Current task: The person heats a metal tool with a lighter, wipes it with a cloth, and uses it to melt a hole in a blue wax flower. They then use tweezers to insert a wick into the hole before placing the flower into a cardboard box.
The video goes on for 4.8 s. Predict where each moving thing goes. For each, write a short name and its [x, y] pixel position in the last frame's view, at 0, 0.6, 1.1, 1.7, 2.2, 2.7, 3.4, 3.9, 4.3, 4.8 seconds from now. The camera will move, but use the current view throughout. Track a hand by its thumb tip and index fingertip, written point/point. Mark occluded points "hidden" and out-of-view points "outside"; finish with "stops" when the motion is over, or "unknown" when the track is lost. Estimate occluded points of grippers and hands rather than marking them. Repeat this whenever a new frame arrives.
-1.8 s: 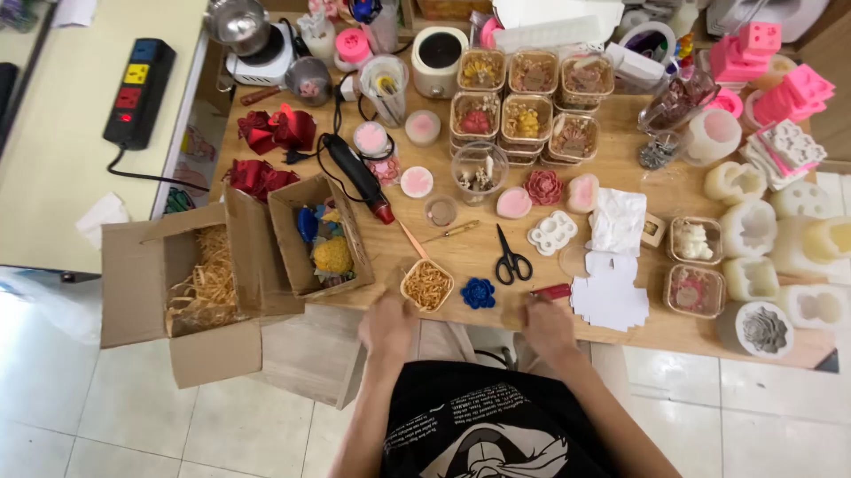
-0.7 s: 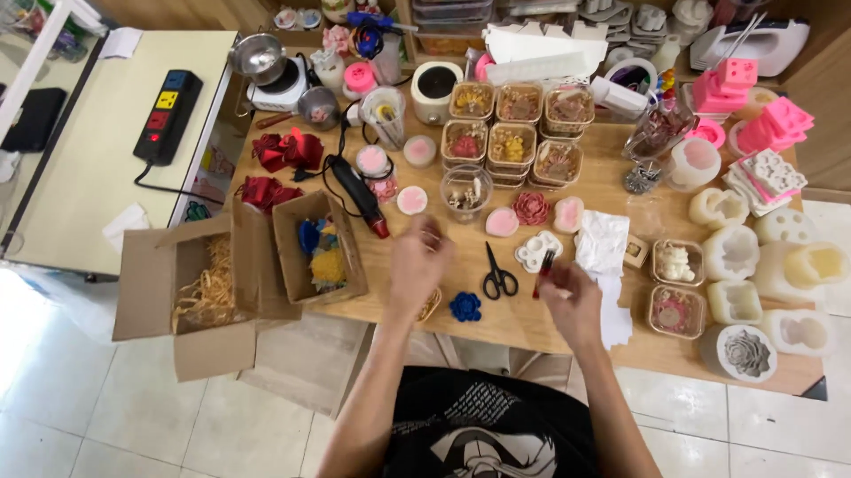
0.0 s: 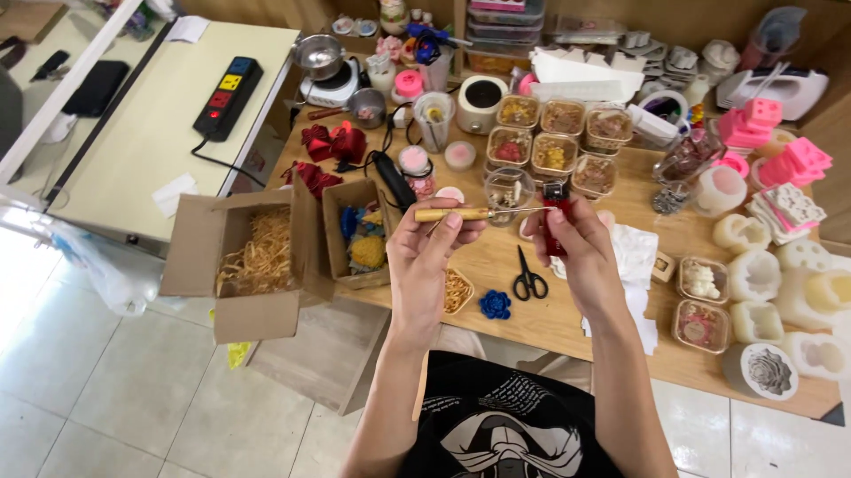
wooden-handled metal awl: [476, 212] [319, 253] [268, 276] [299, 259] [428, 230] [470, 232] [467, 237] [467, 242] [499, 255] [583, 253]
red lighter: [556, 220] [438, 242] [353, 230] [439, 227] [520, 252] [537, 261] [526, 254] [589, 265] [639, 275] [672, 291]
left hand: [452, 216]/[456, 202] [298, 263]/[302, 251] [244, 289]/[248, 276] [280, 268]/[283, 256] [408, 240]/[401, 225] [440, 242]/[436, 229] [443, 245]/[439, 233] [439, 249]/[440, 240] [473, 260]/[476, 256] [560, 249]/[556, 245]
right hand: [558, 213]/[542, 204] [429, 250]/[421, 226] [342, 239]/[334, 216] [430, 238]/[428, 226] [542, 212]/[512, 261] [553, 229]/[531, 268] [544, 226]/[520, 266] [564, 259]/[572, 260] [616, 263]/[621, 278] [666, 280]/[657, 283]

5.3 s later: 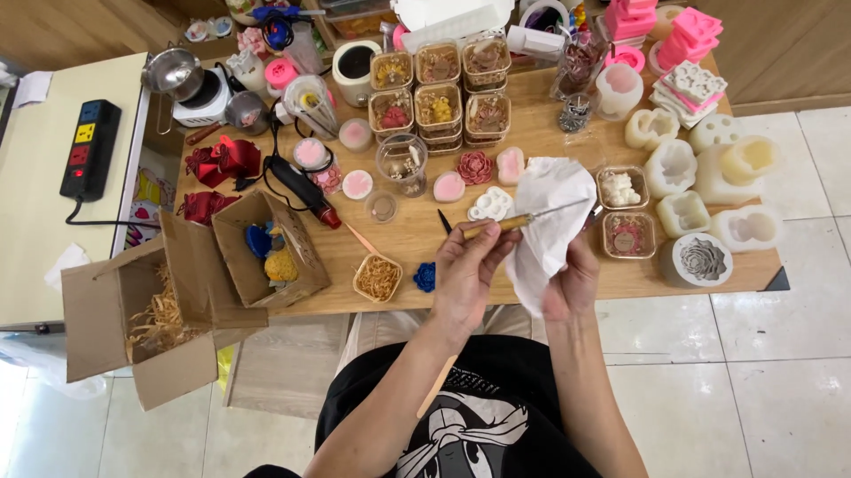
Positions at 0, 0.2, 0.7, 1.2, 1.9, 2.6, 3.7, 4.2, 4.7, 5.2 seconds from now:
wooden-handled metal awl: [521, 220] [525, 230] [463, 231] [432, 231] [392, 251] [389, 256] [395, 252] stops
red lighter: [593, 216] [595, 228] [598, 176] [571, 181] [458, 260] [453, 255] [458, 254] stops
white tissue cloth: [548, 228] [552, 223] [571, 174] [558, 210] stops
left hand: [490, 230]/[491, 224] [497, 235]/[498, 232] [443, 238]/[445, 235] [409, 245]/[408, 236] [375, 268]/[371, 257] [371, 271]/[368, 261] [377, 268]/[374, 258] stops
right hand: [569, 233]/[552, 220] [572, 226]/[544, 213] [573, 173]/[579, 173] [571, 168]/[558, 186] [471, 226]/[457, 270] [465, 222]/[449, 264] [471, 222]/[455, 266] stops

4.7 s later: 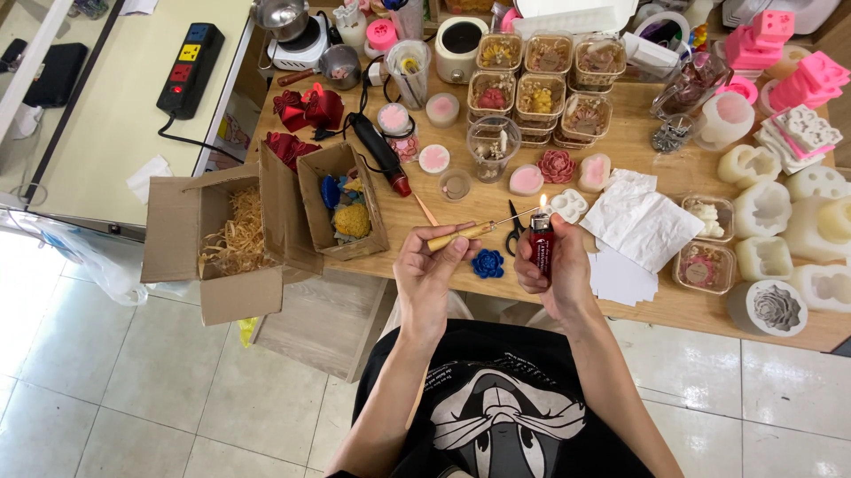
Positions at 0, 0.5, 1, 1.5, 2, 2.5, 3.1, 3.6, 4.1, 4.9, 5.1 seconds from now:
wooden-handled metal awl: [481, 228] [481, 229] [480, 228] [480, 227] [479, 229] [478, 229] [477, 228] [456, 231] [508, 263] [646, 277] [675, 282]
red lighter: [541, 244] [542, 242] [544, 241] [538, 244] [537, 245] [541, 243] [545, 246] [554, 273] [563, 256] stops
left hand: [461, 240]/[457, 229] [459, 240]/[455, 230] [458, 240]/[455, 230] [460, 240]/[456, 230] [459, 240]/[455, 229] [457, 241]/[453, 230] [456, 240]/[453, 231] [435, 248]/[439, 241] [502, 273]/[502, 267] [489, 252]/[483, 256] [485, 295]/[494, 242]
right hand: [560, 215]/[532, 255] [561, 214]/[532, 253] [562, 213]/[533, 251] [556, 213]/[529, 254] [554, 214]/[529, 255] [559, 213]/[532, 253] [561, 213]/[535, 256] [545, 276]/[567, 277] [514, 265]/[500, 262] [649, 268]/[622, 274] [678, 275]/[648, 279]

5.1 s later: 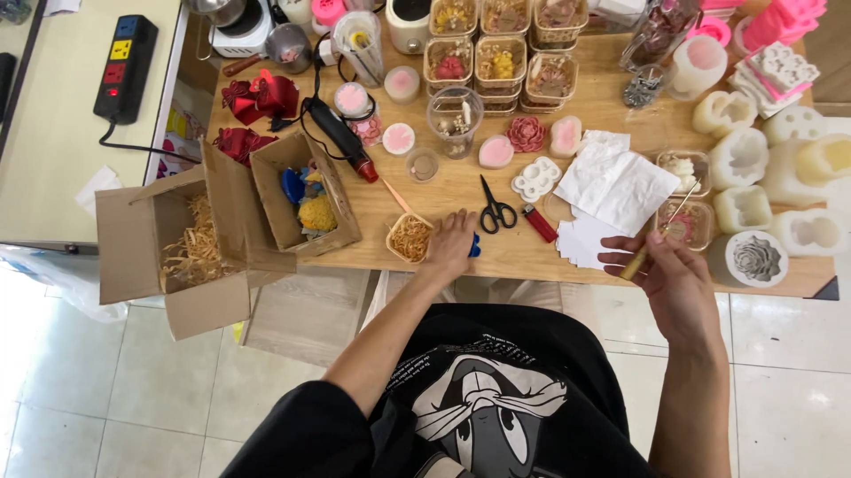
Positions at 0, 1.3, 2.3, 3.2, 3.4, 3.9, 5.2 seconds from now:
wooden-handled metal awl: [654, 239] [667, 219] [636, 197] [561, 229] [561, 230] [552, 234] [515, 236]
blue wax flower: [473, 244] [470, 243] [469, 200] [482, 221] [483, 222] [484, 226] [475, 231]
left hand: [469, 268]/[473, 212] [467, 268]/[470, 210] [477, 226]/[474, 172] [495, 246]/[485, 180] [496, 246]/[486, 180] [498, 250]/[488, 185] [487, 254]/[477, 194]
right hand: [657, 232]/[626, 238] [684, 212]/[650, 220] [662, 211]/[652, 200] [562, 229]/[562, 218] [558, 229]/[560, 219] [538, 227]/[543, 221] [498, 241]/[497, 228]

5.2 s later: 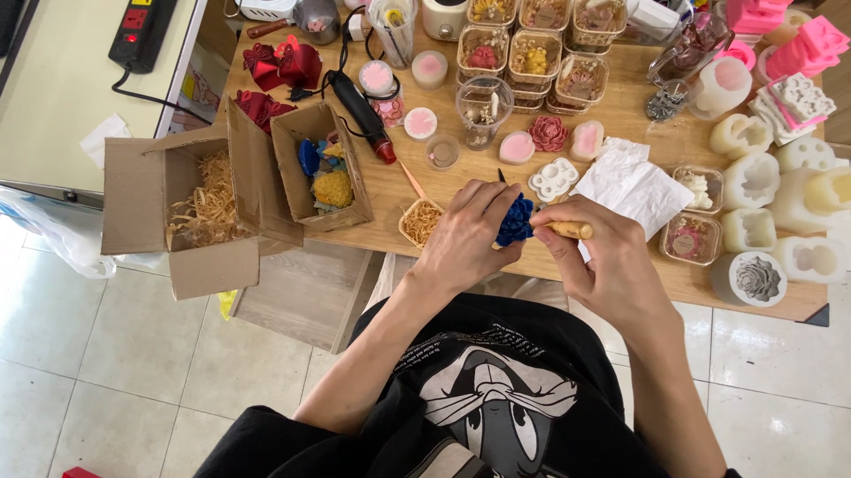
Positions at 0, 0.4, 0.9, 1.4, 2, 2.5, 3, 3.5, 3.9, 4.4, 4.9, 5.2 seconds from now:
wooden-handled metal awl: [558, 228] [563, 219] [547, 195] [548, 193] [611, 160] [577, 175] [545, 182] [542, 182] [538, 179] [549, 175] stops
blue wax flower: [513, 220] [520, 224] [518, 228] [519, 224] [520, 190] [496, 156] [494, 170] [492, 167] [512, 171] [504, 163] stops
left hand: [516, 247]/[515, 187] [520, 250]/[519, 195] [523, 251]/[523, 203] [523, 245]/[524, 197] [529, 226]/[518, 144] [471, 158]/[502, 160] [476, 166]/[498, 171] [475, 166]/[497, 171] [493, 168]/[515, 168] [482, 164]/[507, 162] stops
right hand: [540, 232]/[540, 219] [542, 223]/[544, 211] [532, 209]/[538, 199] [534, 210]/[534, 201] [604, 159]/[599, 156] [585, 186]/[576, 163] [551, 193]/[557, 185] [544, 188]/[552, 184] [542, 190]/[547, 178] [551, 187]/[555, 163] [561, 182]/[570, 180] [557, 191]/[573, 171]

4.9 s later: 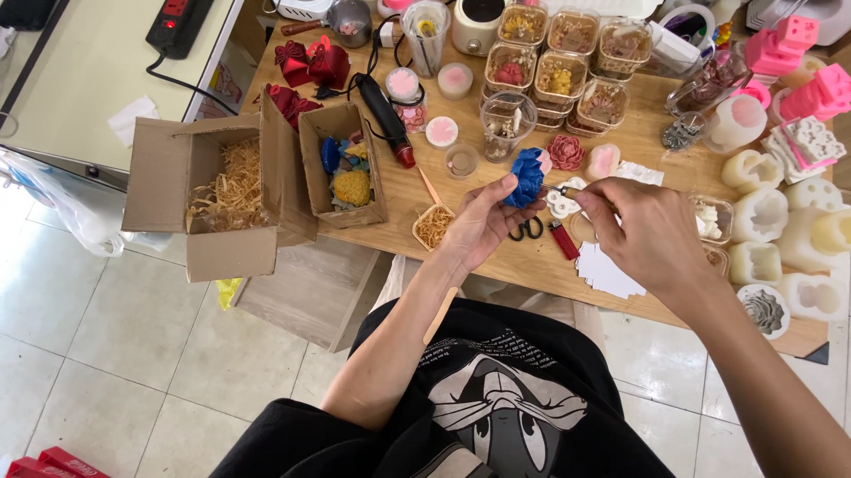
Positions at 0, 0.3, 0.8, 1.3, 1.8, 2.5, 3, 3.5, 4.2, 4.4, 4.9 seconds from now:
wooden-handled metal awl: [574, 194] [575, 197] [568, 197] [564, 195] [559, 194] [396, 188] [407, 178] [426, 200] [417, 201] [410, 206] [411, 211]
blue wax flower: [524, 178] [526, 179] [534, 181] [559, 195] [516, 179] [346, 181] [337, 184] [338, 195] [339, 203] stops
left hand: [506, 179]/[529, 180] [507, 180]/[530, 181] [534, 204]/[529, 167] [564, 228]/[550, 165] [531, 209]/[508, 153] [360, 199]/[324, 158] [352, 201]/[312, 166] [353, 201]/[325, 187] [348, 205]/[334, 198] stops
right hand: [581, 202]/[589, 200] [576, 209]/[593, 192] [583, 202]/[578, 204] [588, 204]/[575, 206] [572, 195]/[565, 198] [404, 190]/[407, 182] [418, 180]/[419, 177] [420, 203]/[427, 200] [418, 208]/[415, 201] [408, 209]/[409, 203] [410, 216]/[409, 209]

